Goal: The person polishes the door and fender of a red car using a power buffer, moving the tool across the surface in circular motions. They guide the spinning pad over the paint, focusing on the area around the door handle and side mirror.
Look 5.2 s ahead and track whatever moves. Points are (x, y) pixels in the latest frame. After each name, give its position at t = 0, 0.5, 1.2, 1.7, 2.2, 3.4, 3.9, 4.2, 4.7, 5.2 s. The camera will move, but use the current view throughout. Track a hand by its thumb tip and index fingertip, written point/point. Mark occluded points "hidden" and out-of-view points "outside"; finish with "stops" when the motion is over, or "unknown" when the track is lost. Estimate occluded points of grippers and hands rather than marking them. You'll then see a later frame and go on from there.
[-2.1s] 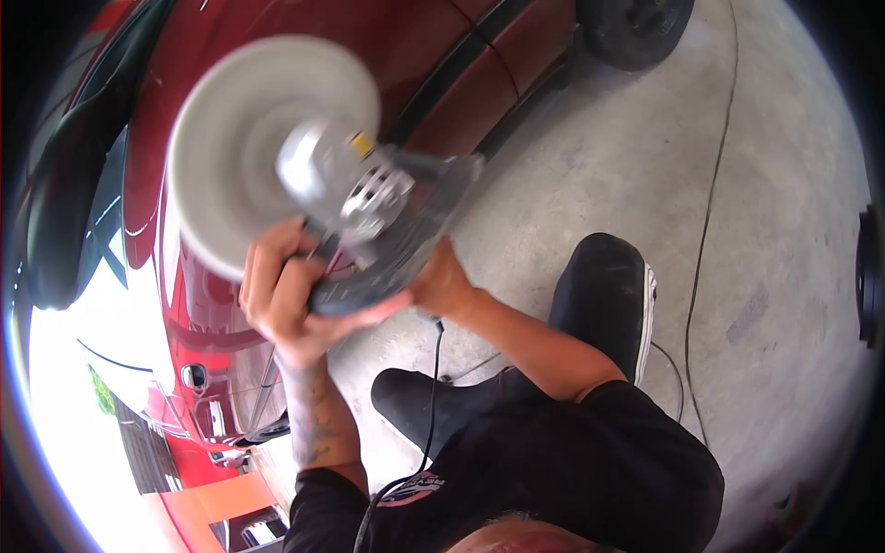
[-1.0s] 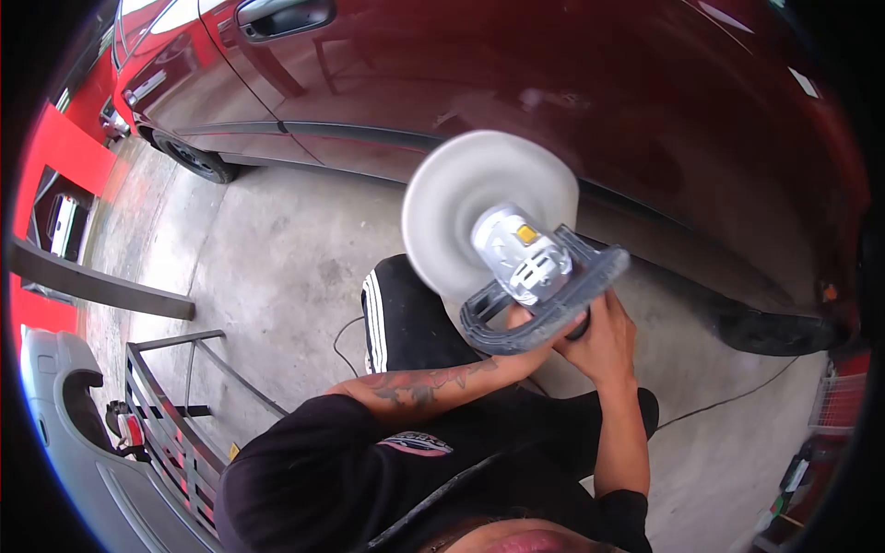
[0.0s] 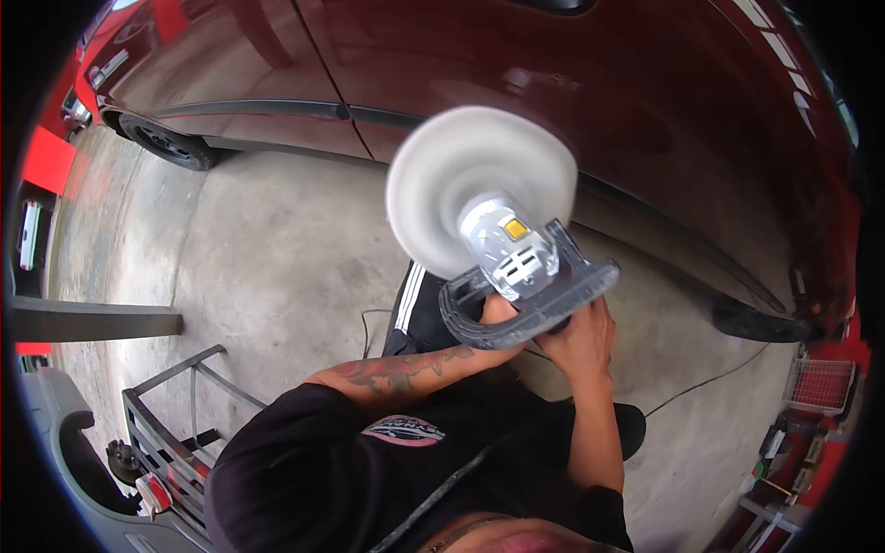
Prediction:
power buffer with white pad: (506, 249) (343, 190) (663, 258) (475, 209) (690, 208) (464, 176) (423, 168) (298, 113) (299, 119) (545, 208)
left hand: (550, 314)/(544, 281) (414, 221)/(413, 196) (627, 315)/(632, 282) (529, 292)/(543, 234) (680, 320)/(689, 253) (494, 271)/(497, 218) (460, 251)/(451, 205) (369, 181)/(367, 140) (363, 190)/(388, 124) (558, 290)/(562, 238)
right hand: (536, 315)/(565, 273) (412, 248)/(422, 178) (586, 298)/(637, 288) (516, 309)/(564, 239) (634, 332)/(697, 295) (472, 299)/(534, 232) (438, 287)/(485, 219) (360, 223)/(387, 140) (375, 233)/(403, 130) (526, 315)/(596, 265)

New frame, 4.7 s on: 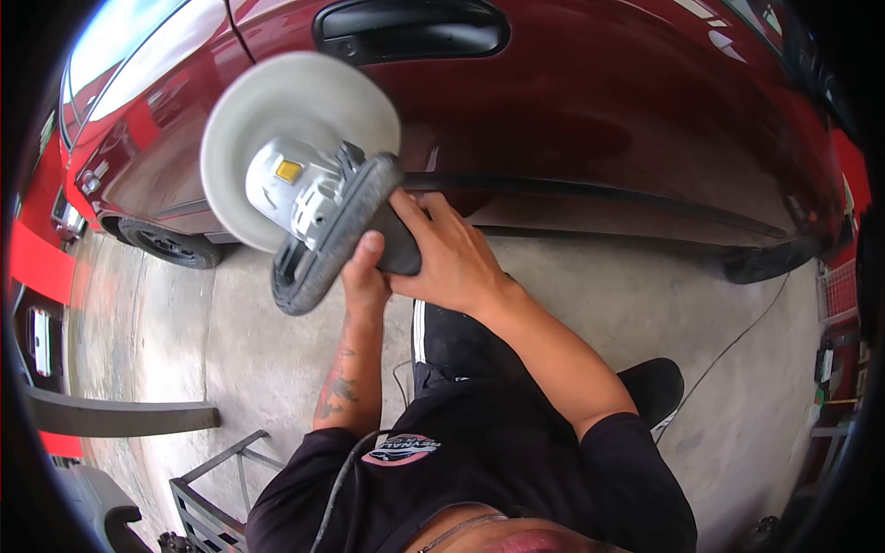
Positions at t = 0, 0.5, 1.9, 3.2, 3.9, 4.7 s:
power buffer with white pad: (307, 191) (528, 217) (654, 153) (238, 145) (269, 134) (223, 140)
left hand: (375, 235)/(380, 182) (562, 284)/(551, 239) (674, 263)/(669, 217) (283, 175)/(301, 136) (306, 154)/(371, 102) (245, 106)/(295, 80)
right hand: (392, 275)/(394, 183) (539, 313)/(584, 249) (656, 287)/(710, 201) (326, 239)/(316, 113) (419, 248)/(343, 89) (355, 193)/(301, 62)

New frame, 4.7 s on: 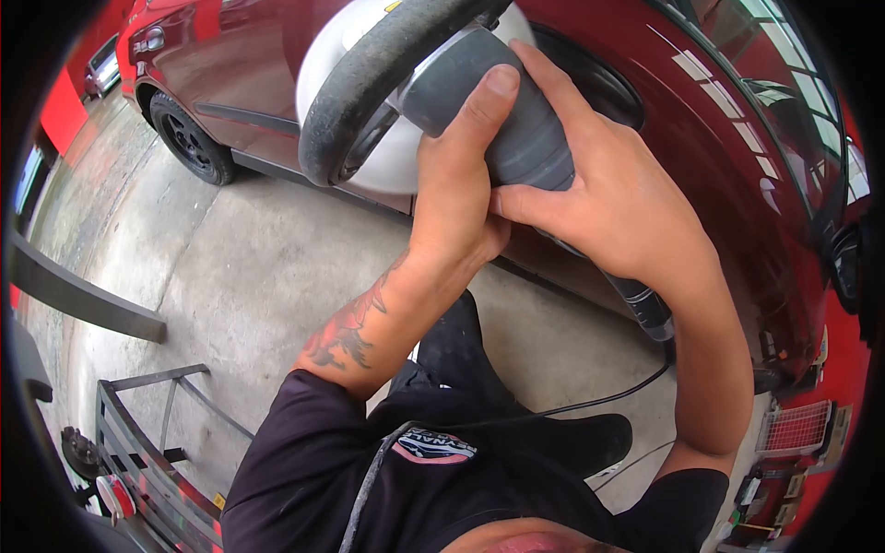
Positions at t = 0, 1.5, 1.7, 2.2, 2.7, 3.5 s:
power buffer with white pad: (429, 76) (459, 59) (455, 80) (457, 65) (454, 184) (480, 43)
left hand: (504, 74)/(518, 77) (535, 67)/(554, 57) (527, 82)/(543, 72) (529, 78)/(542, 60) (510, 236)/(539, 189) (560, 60)/(602, 20)
right hand: (528, 199)/(531, 67) (551, 171)/(550, 45) (556, 190)/(558, 75) (551, 179)/(564, 53) (535, 286)/(525, 168) (594, 147)/outside

